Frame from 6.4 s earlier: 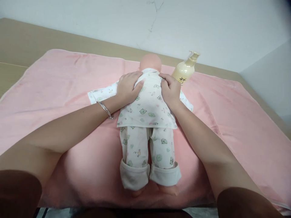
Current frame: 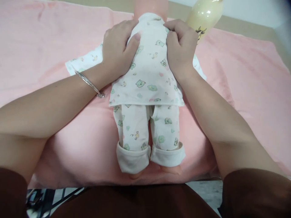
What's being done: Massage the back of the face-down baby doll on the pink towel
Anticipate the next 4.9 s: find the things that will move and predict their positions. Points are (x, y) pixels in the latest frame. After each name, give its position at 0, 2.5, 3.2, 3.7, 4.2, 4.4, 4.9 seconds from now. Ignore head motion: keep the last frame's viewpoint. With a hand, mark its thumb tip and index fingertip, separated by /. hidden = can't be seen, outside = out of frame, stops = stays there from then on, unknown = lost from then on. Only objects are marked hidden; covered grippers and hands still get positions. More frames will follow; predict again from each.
baby doll in white patterned pajamas: (148, 90) (147, 93) (146, 96) stops
left hand: (141, 34)/(144, 24) (140, 31)/(143, 27) (133, 36)/(132, 31) (133, 37)/(136, 32) stops

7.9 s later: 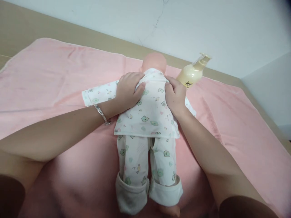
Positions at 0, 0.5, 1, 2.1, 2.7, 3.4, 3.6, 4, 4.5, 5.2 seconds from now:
right hand: (168, 83)/(159, 84) (168, 83)/(159, 81) (167, 81)/(159, 83) (168, 80)/(160, 84) (169, 85)/(161, 86) (170, 85)/(162, 87) (170, 85)/(161, 86) (170, 85)/(161, 87) (170, 85)/(163, 89) (170, 85)/(162, 86)

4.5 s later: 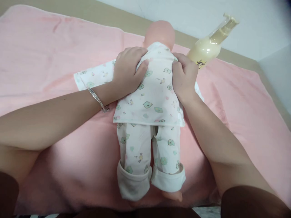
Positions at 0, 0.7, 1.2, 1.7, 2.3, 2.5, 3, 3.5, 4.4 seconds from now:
left hand: (149, 60)/(154, 60) (149, 60)/(152, 59) (149, 60)/(154, 59) (147, 61)/(152, 57) (144, 61)/(148, 55) (144, 61)/(147, 55) (144, 61)/(147, 55) (145, 62)/(143, 53) (144, 61)/(144, 53)
right hand: (177, 65)/(168, 70) (177, 65)/(167, 66) (177, 65)/(167, 66) (174, 63)/(164, 62) (174, 65)/(165, 57) (174, 66)/(166, 56) (174, 65)/(165, 55) (171, 63)/(163, 53) (173, 63)/(163, 53)

